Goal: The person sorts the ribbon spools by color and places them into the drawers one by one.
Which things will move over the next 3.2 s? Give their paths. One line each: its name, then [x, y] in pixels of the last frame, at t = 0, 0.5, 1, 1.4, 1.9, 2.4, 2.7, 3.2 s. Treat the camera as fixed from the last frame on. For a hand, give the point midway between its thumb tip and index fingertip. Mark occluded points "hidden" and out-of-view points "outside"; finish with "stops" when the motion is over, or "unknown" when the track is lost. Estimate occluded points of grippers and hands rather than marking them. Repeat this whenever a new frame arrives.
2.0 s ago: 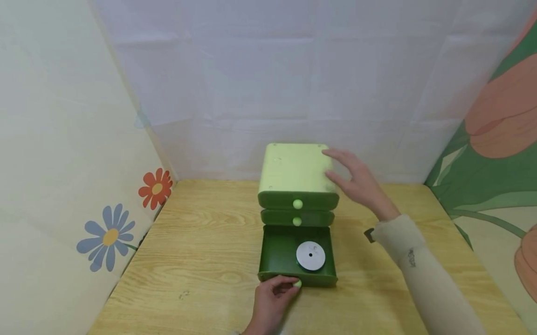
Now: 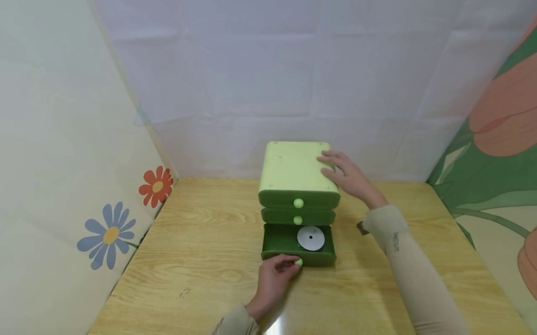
dark green drawer with light green knob: [298, 247] [298, 242] [298, 238] [298, 235] stops
left hand: [291, 263] [291, 253] [290, 245] [291, 240] [290, 236] stops

